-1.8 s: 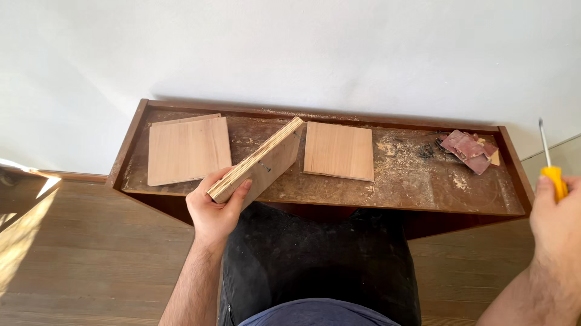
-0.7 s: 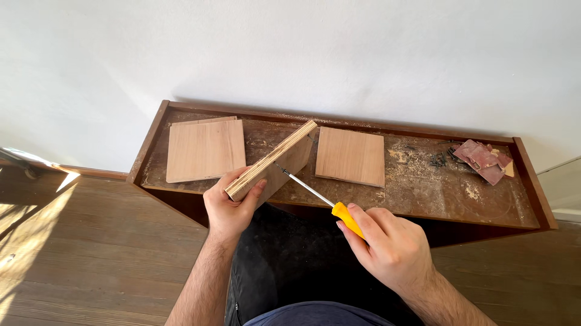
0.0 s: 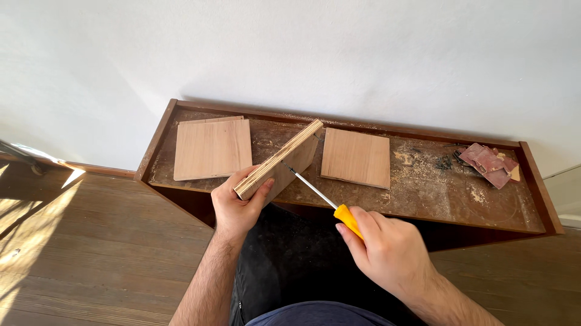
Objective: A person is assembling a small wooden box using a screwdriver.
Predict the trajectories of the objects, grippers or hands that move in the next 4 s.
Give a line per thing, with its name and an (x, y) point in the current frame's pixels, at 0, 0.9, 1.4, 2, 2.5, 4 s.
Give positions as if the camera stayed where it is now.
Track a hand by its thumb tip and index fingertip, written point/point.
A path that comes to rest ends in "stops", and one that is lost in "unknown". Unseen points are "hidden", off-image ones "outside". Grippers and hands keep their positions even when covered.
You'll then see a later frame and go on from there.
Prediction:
right hand: (341, 226)/(352, 213) (350, 216)/(357, 211) (353, 212)/(362, 208) (345, 218)/(354, 211) stops

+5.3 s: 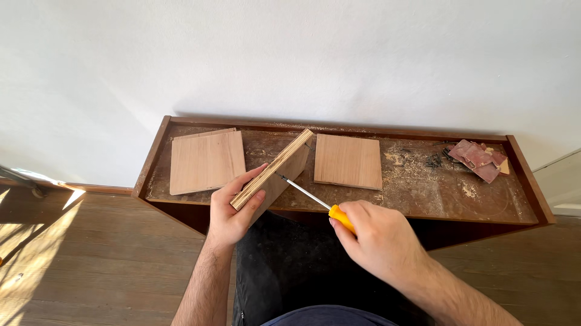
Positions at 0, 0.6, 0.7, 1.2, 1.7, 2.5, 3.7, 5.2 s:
yellow-handled screwdriver: (331, 209) (332, 209) (332, 208) (331, 204) (334, 203) (329, 203) (358, 176) (358, 176)
left hand: (262, 191)/(263, 168) (263, 192)/(263, 168) (263, 192)/(263, 169) (261, 190)/(260, 167) (266, 193)/(264, 171) (263, 190)/(260, 170) (262, 202)/(256, 194) (261, 203)/(255, 201)
right hand: (337, 220)/(343, 212) (338, 218)/(344, 212) (338, 217)/(344, 212) (329, 225)/(341, 205) (342, 209)/(343, 211) (335, 211)/(331, 216) (366, 187)/(367, 172) (354, 195)/(359, 185)

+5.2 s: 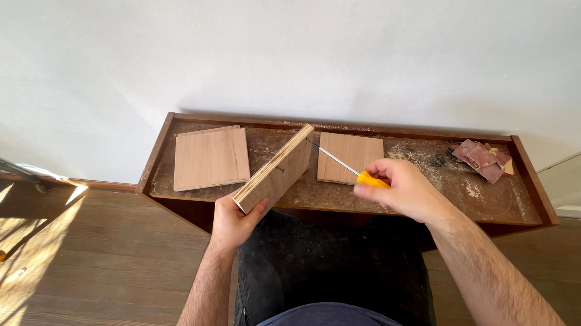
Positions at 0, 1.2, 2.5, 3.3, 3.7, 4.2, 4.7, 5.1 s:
right hand: (357, 195)/(361, 184) (373, 192)/(380, 180) (371, 190)/(377, 180) (370, 196)/(377, 185) (360, 193)/(373, 213) (369, 194)/(378, 187) (363, 193)/(374, 180) (376, 197)/(374, 192)

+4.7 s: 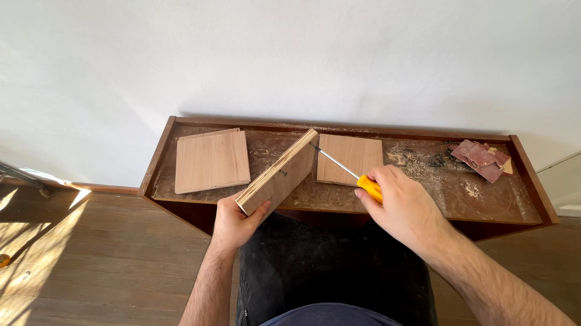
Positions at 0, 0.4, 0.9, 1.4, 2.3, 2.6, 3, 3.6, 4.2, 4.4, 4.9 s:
plywood board with two screws: (281, 175) (281, 179) (303, 209) (310, 223) (301, 221) (305, 222) (301, 228) (285, 201) (291, 209) (292, 210) (308, 186)
yellow-handled screwdriver: (360, 180) (366, 183) (386, 214) (407, 224) (411, 226) (410, 228) (406, 232) (381, 245) (381, 243) (384, 245) (388, 229)
left hand: (265, 204)/(260, 202) (267, 207)/(265, 195) (267, 240)/(281, 224) (265, 260)/(282, 239) (269, 256)/(278, 232) (273, 254)/(281, 231) (273, 261)/(279, 235) (270, 232)/(266, 215) (280, 237)/(272, 221) (279, 239)/(272, 222) (285, 220)/(284, 203)
right hand: (362, 194)/(372, 180) (374, 197)/(372, 193) (399, 220)/(382, 212) (411, 242)/(407, 223) (416, 245)/(425, 227) (416, 253)/(417, 230) (409, 249)/(412, 237) (388, 250)/(390, 232) (387, 244)/(390, 232) (391, 245)/(393, 232) (390, 234)/(397, 220)

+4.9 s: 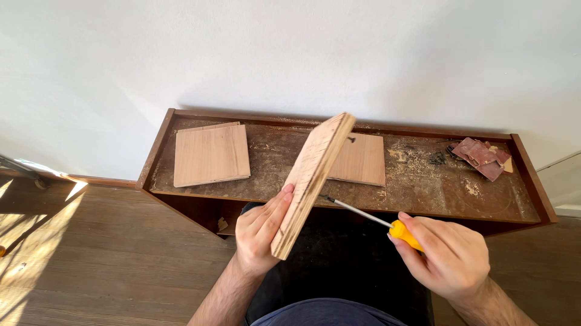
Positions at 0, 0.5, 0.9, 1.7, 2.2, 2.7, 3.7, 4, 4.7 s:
plywood board with two screws: (313, 181) (324, 177) (323, 175) (314, 169) (316, 160) (319, 166) (271, 178) (285, 181) (299, 177)
yellow-handled screwdriver: (393, 226) (398, 223) (392, 241) (435, 148) (428, 143) (440, 145) (440, 166) (467, 155) (467, 155)
smooth square plywood panel: (360, 159) (360, 159) (360, 159) (360, 159) (360, 159) (360, 159) (360, 159) (372, 150) (396, 127)
left hand: (290, 216)/(289, 198) (295, 215)/(300, 195) (292, 216)/(298, 195) (286, 202)/(302, 188) (271, 159)/(255, 143) (274, 164)/(268, 151) (236, 191)/(242, 182) (254, 190)/(260, 183) (267, 185)/(277, 179)
right hand: (395, 231)/(403, 217) (398, 239)/(413, 227) (402, 248)/(395, 264) (392, 168)/(381, 171) (372, 176)/(373, 176) (375, 176)/(378, 176) (429, 170)/(444, 170) (360, 181)/(370, 137) (381, 146)/(393, 128)

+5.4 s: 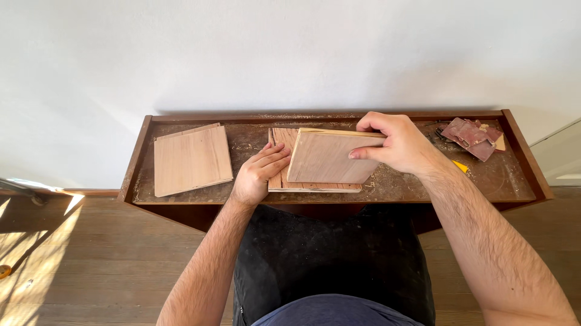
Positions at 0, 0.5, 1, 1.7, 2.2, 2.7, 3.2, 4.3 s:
plywood board with two screws: (290, 154) (300, 150) (306, 152) (306, 154) (305, 153) (305, 151) (306, 145) (305, 171)
smooth square plywood panel: hidden (286, 167) (299, 174) (296, 181) (303, 181) (293, 180) (303, 173) (267, 129)
left hand: (284, 165)/(292, 158) (294, 203)/(287, 169) (296, 202)/(286, 179) (290, 195)/(282, 185) (288, 193)/(281, 183) (287, 192)/(279, 184) (287, 192)/(277, 185) (264, 155)/(263, 153)
right hand: (351, 157)/(361, 138) (334, 166)/(340, 147) (332, 175)/(333, 158) (325, 179)/(329, 160) (321, 179)/(325, 161) (346, 195)/(335, 190) (346, 196)/(356, 184) (343, 136)/(335, 128)

